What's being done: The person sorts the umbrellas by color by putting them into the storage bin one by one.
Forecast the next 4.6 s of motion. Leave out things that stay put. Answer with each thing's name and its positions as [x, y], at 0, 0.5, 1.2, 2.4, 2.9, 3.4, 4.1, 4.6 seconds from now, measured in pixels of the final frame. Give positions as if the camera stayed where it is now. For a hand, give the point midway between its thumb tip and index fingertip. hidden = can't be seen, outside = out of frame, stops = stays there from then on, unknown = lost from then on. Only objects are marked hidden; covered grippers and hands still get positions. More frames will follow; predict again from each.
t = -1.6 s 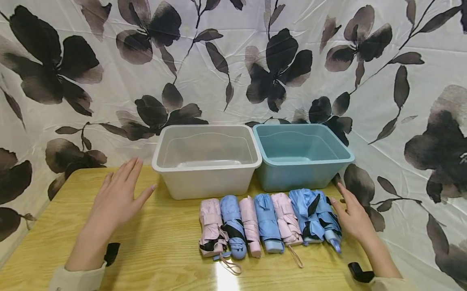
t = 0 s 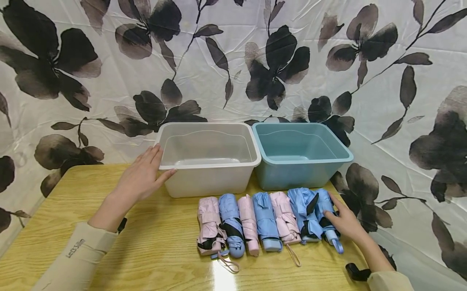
blue folded umbrella with wrist loop: [327, 217] [332, 207] [325, 147] [271, 144] [267, 151] hidden hidden hidden
right hand: [318, 200] [327, 192] [325, 132] [264, 134] [255, 144] [256, 156] [256, 149] [268, 150]

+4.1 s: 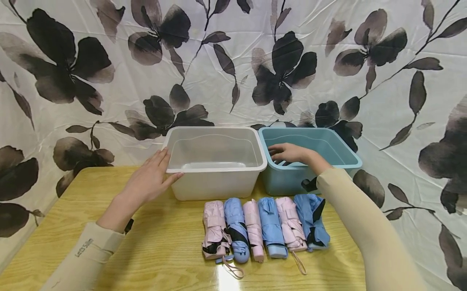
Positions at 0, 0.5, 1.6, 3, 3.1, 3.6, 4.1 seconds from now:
loosely folded blue and black umbrella: [312, 221] [312, 221] [312, 221] [313, 221] [313, 220] [319, 207] [323, 172]
right hand: [262, 153] [275, 154] [303, 201] [300, 206] [301, 205] [311, 192] [314, 159]

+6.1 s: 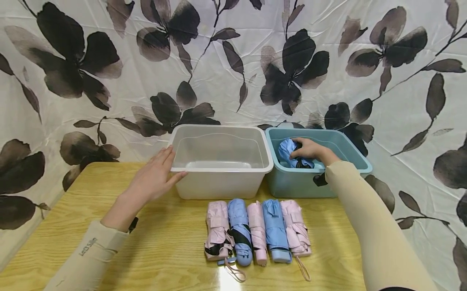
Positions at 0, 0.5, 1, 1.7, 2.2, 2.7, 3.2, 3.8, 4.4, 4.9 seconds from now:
right hand: [283, 148] [280, 155] [280, 160] [281, 153] [288, 144] [301, 147] [304, 179] [288, 205] [283, 206] [287, 208]

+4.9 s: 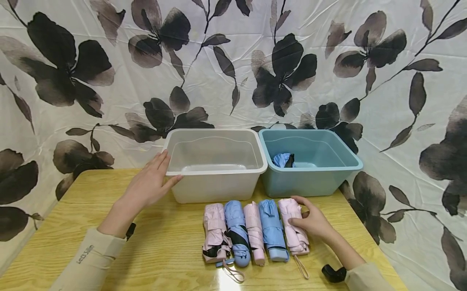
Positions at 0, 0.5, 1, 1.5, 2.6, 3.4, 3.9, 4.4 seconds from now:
pink folded umbrella: [293, 226] [300, 223] [304, 207] [294, 176] [233, 140] [216, 156] [215, 162] [215, 165]
right hand: [282, 207] [292, 204] [300, 190] [294, 161] [229, 126] [209, 151] [210, 161] [210, 164]

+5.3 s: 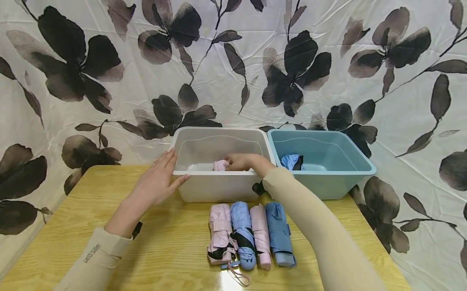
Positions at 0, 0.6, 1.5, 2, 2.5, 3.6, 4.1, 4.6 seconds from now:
neatly rolled blue umbrella: [279, 234] [279, 234] [279, 234] [279, 234] [280, 233] [282, 230] [286, 216] [299, 191]
right hand: [218, 165] [224, 154] [272, 176] [272, 206] [266, 213] [272, 211] [281, 200] [297, 180]

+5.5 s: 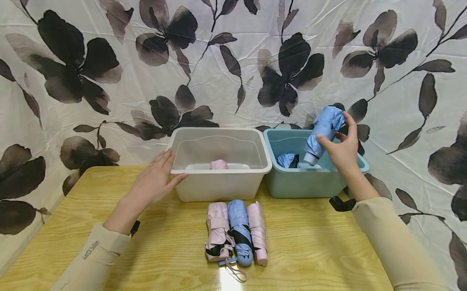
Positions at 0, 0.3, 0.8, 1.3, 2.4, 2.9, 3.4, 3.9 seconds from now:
neatly rolled blue umbrella: [323, 134] [320, 136] [308, 152] [304, 157] [303, 162] stops
right hand: [322, 123] [318, 124] [303, 142] [297, 152] [295, 156] [294, 149] [290, 145] [280, 166]

